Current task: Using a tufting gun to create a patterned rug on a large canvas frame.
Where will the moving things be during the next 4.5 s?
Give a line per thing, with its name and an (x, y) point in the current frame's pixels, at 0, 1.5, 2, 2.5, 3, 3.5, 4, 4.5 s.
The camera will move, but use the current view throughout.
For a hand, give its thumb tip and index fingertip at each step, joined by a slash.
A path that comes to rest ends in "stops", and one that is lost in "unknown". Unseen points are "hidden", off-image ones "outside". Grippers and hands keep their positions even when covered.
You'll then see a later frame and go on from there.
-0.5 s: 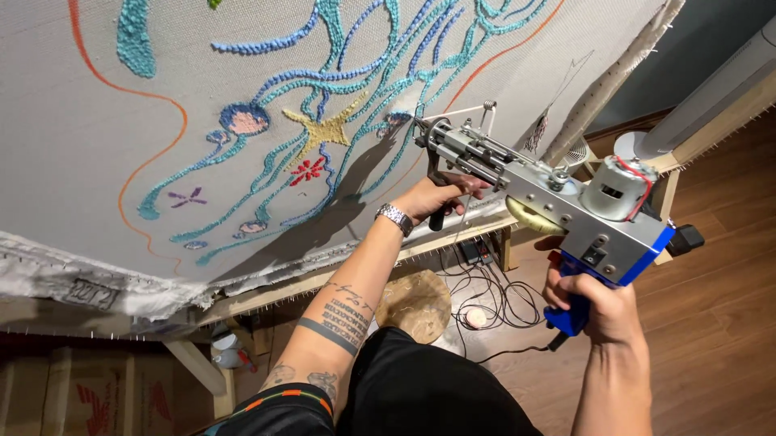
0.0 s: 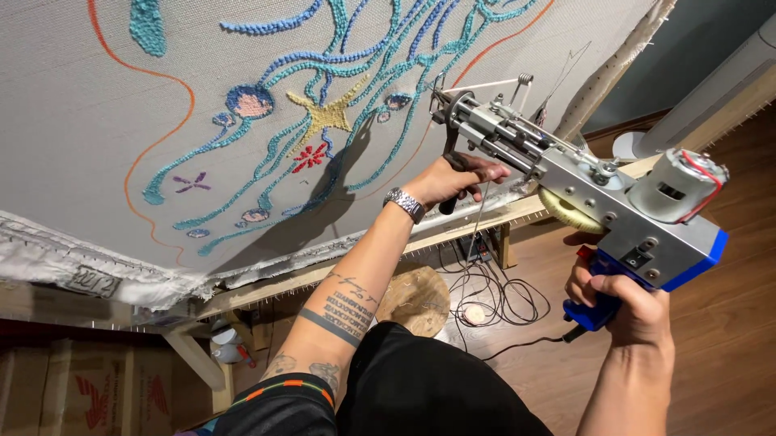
silver and blue tufting gun: (597, 206) (571, 204) (579, 203) (579, 203) (581, 205) (581, 207) (576, 208) (551, 206)
left hand: (497, 176)/(507, 174) (470, 188)/(483, 187) (474, 197)/(475, 210) (472, 193)/(480, 202) (471, 196)/(486, 198) (468, 211)/(469, 220) (471, 201)/(479, 199) (463, 185)/(470, 183)
right hand: (598, 281)/(577, 241) (584, 275)/(553, 249) (589, 275)/(563, 250) (590, 276)/(551, 238) (591, 278)/(553, 243) (594, 283)/(557, 252) (583, 282)/(553, 250) (549, 276)/(528, 244)

